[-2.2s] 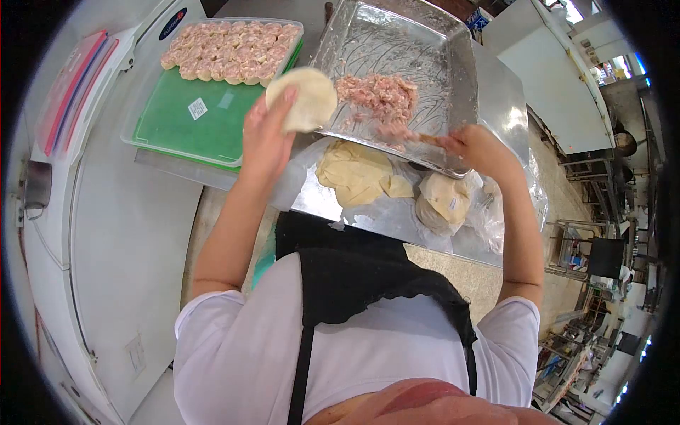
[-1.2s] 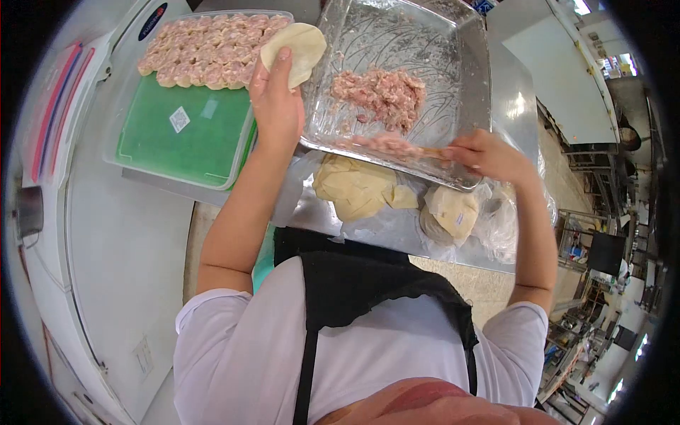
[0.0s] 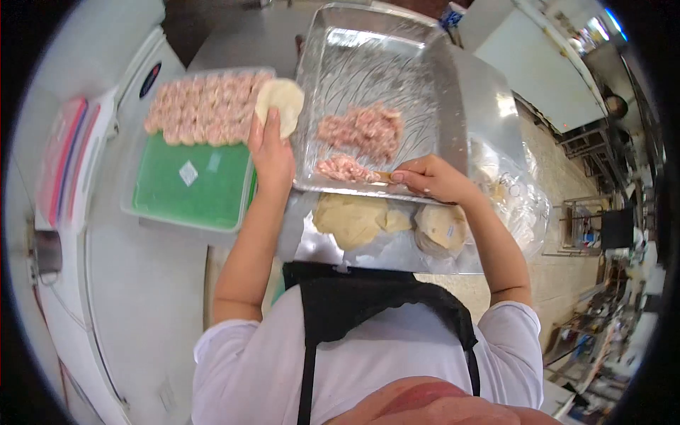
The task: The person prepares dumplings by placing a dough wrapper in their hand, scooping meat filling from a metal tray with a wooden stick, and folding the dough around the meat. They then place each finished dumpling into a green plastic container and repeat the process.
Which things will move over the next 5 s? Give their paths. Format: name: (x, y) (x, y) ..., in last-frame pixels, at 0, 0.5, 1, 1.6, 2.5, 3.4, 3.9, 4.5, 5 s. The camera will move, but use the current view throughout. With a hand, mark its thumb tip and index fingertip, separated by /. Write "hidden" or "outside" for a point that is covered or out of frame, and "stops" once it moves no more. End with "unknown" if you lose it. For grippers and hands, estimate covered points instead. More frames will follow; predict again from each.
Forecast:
wooden spatula stick: (380, 175) (409, 152) (421, 178) (422, 207) (409, 183) (430, 167) (397, 136) (397, 133) (403, 137)
round dough wrapper / dumpling: (280, 106) (369, 138) (350, 137) (361, 189) (364, 167) (363, 148) (327, 131) (145, 145) (155, 133)
left hand: (274, 107)/(273, 91) (318, 98)/(371, 96) (305, 104)/(349, 103) (397, 207)/(411, 175) (393, 188)/(400, 154) (383, 174)/(379, 148) (354, 152)/(337, 119) (155, 144)/(135, 128) (159, 134)/(141, 106)
right hand: (396, 171)/(395, 180) (431, 172)/(429, 156) (452, 200)/(452, 186) (465, 231)/(449, 211) (444, 202)/(431, 183) (469, 192)/(465, 176) (433, 163)/(426, 152) (423, 149)/(420, 140) (419, 153)/(418, 140)

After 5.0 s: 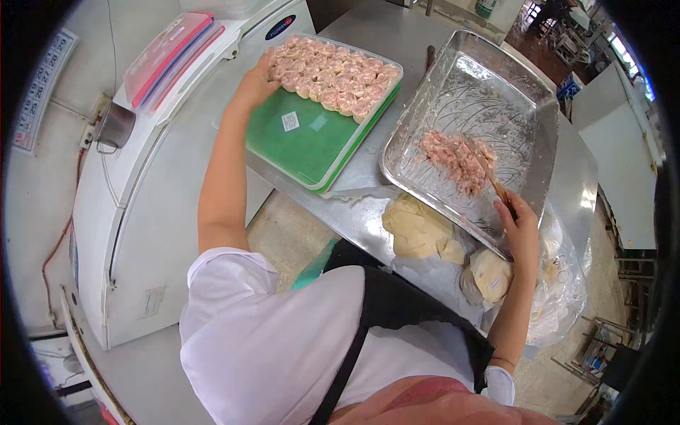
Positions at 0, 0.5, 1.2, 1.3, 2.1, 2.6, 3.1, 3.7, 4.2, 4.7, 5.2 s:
wooden spatula stick: (492, 178) (514, 183) (492, 211) (492, 188) (451, 206) (481, 196) (529, 203) (490, 189) (483, 205) (451, 196) (499, 157)
round dough wrapper / dumpling: hidden hidden (429, 243) (428, 236) (395, 213) (421, 179) (469, 156) (459, 143) (450, 128) (431, 113) (447, 131)
left hand: (277, 76)/(269, 45) (408, 221)/(422, 208) (423, 251)/(435, 227) (433, 262)/(450, 241) (392, 203)/(403, 203) (416, 159)/(427, 158) (472, 124)/(491, 128) (460, 117)/(475, 123) (452, 108)/(451, 113) (430, 102)/(436, 96) (419, 94)/(452, 98)
right hand: (500, 200)/(503, 188) (538, 201)/(542, 200) (512, 225)/(516, 229) (508, 204)/(515, 209) (474, 217)/(481, 223) (496, 210)/(486, 220) (536, 218)/(515, 214) (503, 193)/(485, 199) (500, 207)/(505, 208) (469, 195)/(471, 198) (505, 176)/(491, 179)

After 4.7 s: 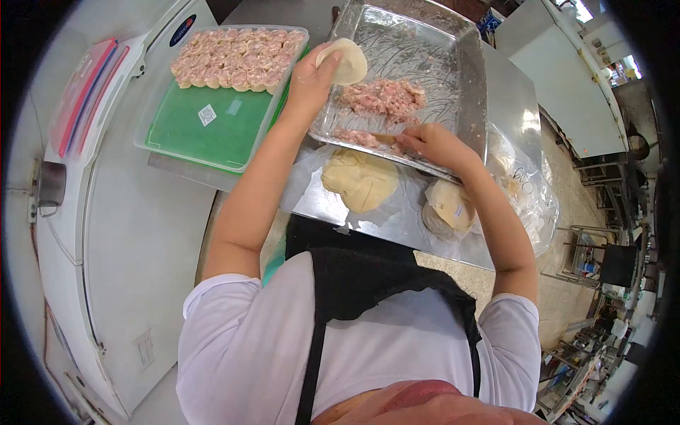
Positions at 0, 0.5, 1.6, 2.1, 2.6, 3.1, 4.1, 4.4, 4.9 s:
wooden spatula stick: (387, 138) (424, 83) (441, 112) (418, 91) (463, 115) (448, 129) (425, 99) stops
round dough wrapper / dumpling: (343, 62) (363, 73) (379, 89) (352, 87) (389, 96) (401, 109) (165, 81) (170, 77) (170, 77)
left hand: (339, 50)/(345, 45) (326, 45)/(361, 41) (411, 112)/(416, 49) (380, 111)/(367, 98) (413, 124)/(414, 81) (418, 138)/(407, 110) (169, 83)/(154, 64) (174, 82)/(167, 58) (169, 87)/(166, 66)
right hand: (404, 132)/(408, 136) (436, 99)/(422, 107) (477, 145)/(466, 137) (444, 121)/(444, 105) (486, 147)/(479, 133) (485, 153)/(484, 137) (446, 112)/(449, 107) stops

